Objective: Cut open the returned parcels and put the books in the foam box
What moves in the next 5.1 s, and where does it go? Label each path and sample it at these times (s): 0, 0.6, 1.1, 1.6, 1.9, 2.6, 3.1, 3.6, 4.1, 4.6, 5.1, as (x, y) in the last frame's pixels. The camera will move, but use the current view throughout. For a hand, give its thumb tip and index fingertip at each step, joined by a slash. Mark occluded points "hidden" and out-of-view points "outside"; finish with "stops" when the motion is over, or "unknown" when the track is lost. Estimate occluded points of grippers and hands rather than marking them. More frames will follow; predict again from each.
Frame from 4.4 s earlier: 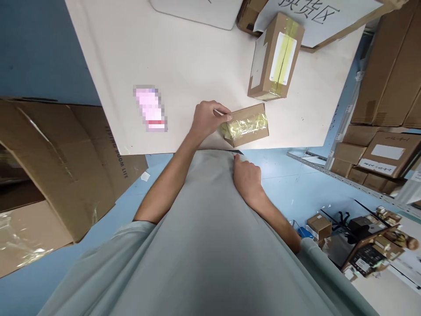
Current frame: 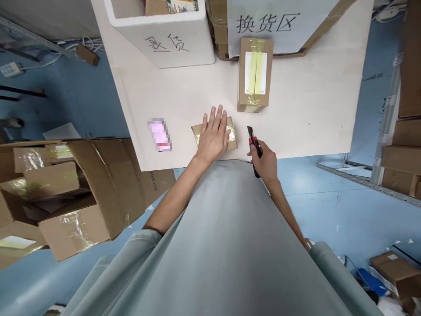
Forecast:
small taped cardboard parcel: (214, 134) (214, 140) (214, 140) (217, 145) (218, 145) (203, 147) (198, 149) (216, 140) (215, 145) (216, 135) (215, 139)
red and black utility knife: (255, 149) (241, 148) (238, 151) (235, 151) (237, 154) (260, 139) (259, 153) stops
white foam wrapping sheet: hidden hidden hidden hidden hidden hidden hidden hidden (218, 143) (218, 143) (230, 136)
left hand: (232, 130)/(229, 109) (231, 136)/(228, 116) (232, 136)/(229, 117) (233, 140)/(232, 121) (232, 141)/(232, 123) (178, 156)/(177, 137) (170, 155)/(172, 153) (187, 142)/(193, 143) (198, 163)/(192, 157) (202, 158)/(194, 151) (233, 138)/(229, 132)
right hand: (252, 145)/(249, 142) (242, 152)/(242, 145) (239, 152)/(240, 145) (233, 158)/(237, 149) (238, 159)/(239, 160) (260, 145)/(267, 135) (224, 140)/(221, 140) (248, 136)/(246, 131) (234, 134)/(231, 124) (235, 112)/(237, 114) (237, 120)/(235, 113)

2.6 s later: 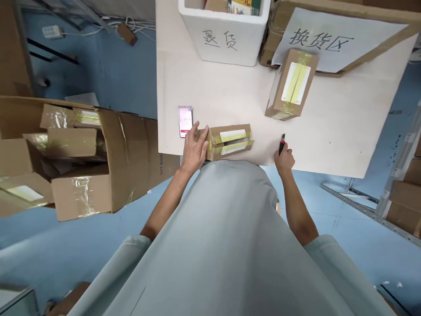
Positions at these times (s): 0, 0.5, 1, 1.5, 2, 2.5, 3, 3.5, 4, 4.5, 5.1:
small taped cardboard parcel: (229, 141) (224, 143) (243, 139) (240, 143) (242, 134) (246, 137) (249, 135) (249, 135) (253, 144) (275, 191) (275, 191)
red and black utility knife: (282, 146) (283, 158) stops
thin pink and yellow book: hidden hidden hidden hidden hidden hidden hidden hidden hidden (261, 117) (265, 140)
white foam wrapping sheet: hidden hidden hidden (247, 140) (247, 140) (258, 136) (256, 133) (248, 133) (251, 133) (276, 112) (262, 130)
left hand: (208, 144)/(208, 126) (200, 141)/(199, 141) (216, 133)/(219, 135) (221, 155)/(216, 149) (222, 152)/(216, 144) (259, 139)/(255, 132) (253, 140)/(252, 135) (244, 136)/(244, 132) (237, 126)/(238, 123) (241, 105)/(227, 95) (254, 128)/(251, 99)
right hand: (279, 152)/(286, 144) (251, 138)/(245, 139) (276, 140)/(271, 135) (261, 135)/(259, 126) (266, 115)/(266, 117) (268, 123)/(264, 116) (267, 124)/(264, 116) (266, 124)/(263, 116) (278, 121)/(271, 117) (286, 140)/(286, 128) (290, 106)/(289, 97)

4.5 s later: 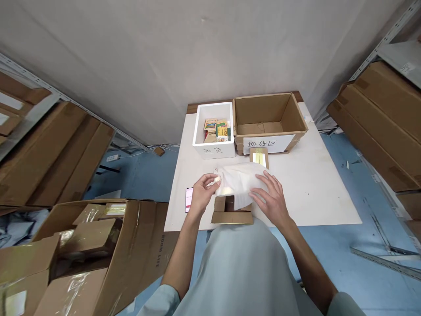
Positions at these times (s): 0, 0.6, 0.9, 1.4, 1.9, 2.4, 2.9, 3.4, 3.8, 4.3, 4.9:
small taped cardboard parcel: (232, 209) (232, 209) (232, 209) (232, 209) (232, 209) (232, 209) (232, 209) (221, 203) (224, 213) stops
thin pink and yellow book: (234, 185) (244, 199) (247, 180) (246, 181) (266, 178) (263, 180) (240, 201) (231, 201) (246, 189) (250, 206) (235, 177)
white foam wrapping sheet: (239, 182) (239, 193) (241, 188) (241, 188) (222, 186) (213, 218) (228, 206) (226, 202) (221, 172) (218, 181) (218, 181)
left hand: (222, 182)/(216, 178) (228, 192)/(228, 177) (227, 183)/(223, 167) (230, 186)/(230, 179) (220, 188)/(218, 188) (222, 191)/(222, 187) (226, 200)/(227, 196) (213, 193)/(216, 182) (221, 186)/(223, 185) (214, 197)/(217, 193) (226, 186)/(229, 181)
right hand: (251, 195)/(249, 189) (254, 176)/(253, 171) (247, 198)/(249, 197) (270, 180)/(270, 173) (285, 180)/(287, 178) (276, 183)/(277, 183) (247, 201)/(246, 201) (233, 203)/(232, 205) (259, 190)/(262, 190) (258, 202)/(258, 203) (252, 185)/(256, 186)

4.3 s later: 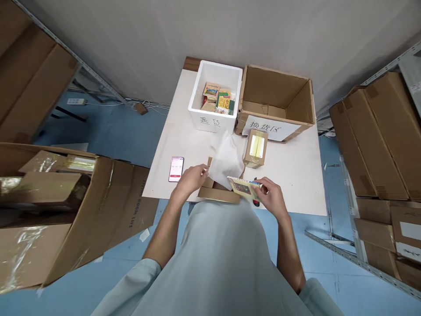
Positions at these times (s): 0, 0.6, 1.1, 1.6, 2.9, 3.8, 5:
thin pink and yellow book: (243, 187) (238, 154) (241, 154) (242, 161) (240, 163) (236, 160) (225, 162)
left hand: (206, 172)/(208, 169) (228, 162)/(229, 159) (241, 167)/(237, 161) (229, 162)/(225, 155) (229, 167)/(227, 163) (218, 147)/(225, 156) (219, 160)/(215, 156)
right hand: (254, 185)/(252, 186) (256, 167)/(256, 169) (241, 176)/(243, 169) (254, 172)/(252, 167) (257, 171)/(256, 169) (265, 160)/(250, 166) (237, 159)/(234, 159)

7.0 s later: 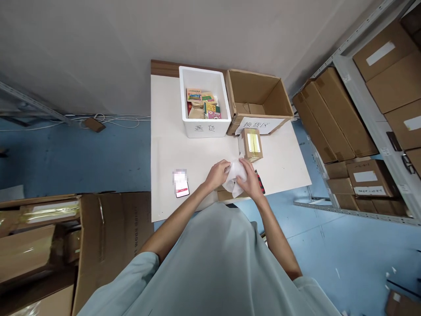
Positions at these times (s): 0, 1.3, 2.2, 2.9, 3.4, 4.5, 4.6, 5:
small taped cardboard parcel: (228, 191) (241, 180) (335, 273) hidden hidden hidden hidden hidden
taped cardboard parcel with white labels: (251, 144) (251, 144) (251, 144) (251, 144) (240, 153) (230, 178) (231, 177) (232, 183)
white foam wrapping sheet: (234, 176) (243, 181) (334, 273) hidden hidden hidden hidden hidden
left hand: (231, 173)/(232, 174) (227, 183)/(224, 177) (337, 247)/(334, 246) (268, 178)/(263, 177) (229, 175)/(226, 173) (214, 182)/(211, 179) (215, 183)/(213, 180) (215, 196)/(215, 192)
right hand: (236, 175)/(237, 159) (259, 185)/(260, 180) (367, 294)/(366, 298) (269, 161)/(267, 159) (242, 162)/(242, 163) (247, 173)/(244, 173) (246, 173)/(244, 173) (250, 185)/(247, 183)

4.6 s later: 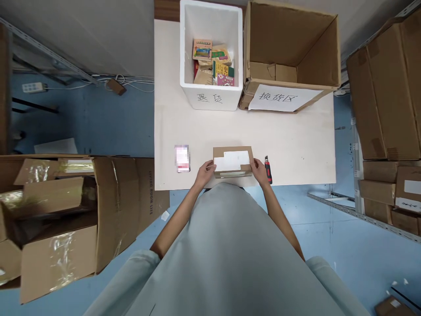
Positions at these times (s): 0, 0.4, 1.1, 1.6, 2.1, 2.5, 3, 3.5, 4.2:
taped cardboard parcel with white labels: (233, 162) (234, 168) (237, 164) (237, 167) (238, 166) (234, 172) (248, 169) (242, 169) (225, 170)
left hand: (214, 165)/(213, 161) (214, 178)/(215, 174) (216, 170)/(216, 164) (219, 182)/(217, 169) (222, 176)/(221, 170) (217, 172)/(217, 168) (238, 180)/(237, 169) (227, 173)/(223, 166) (207, 172)/(205, 171)
right hand: (250, 160)/(250, 159) (254, 173)/(252, 170) (256, 164)/(255, 160) (255, 174)/(257, 164) unknown

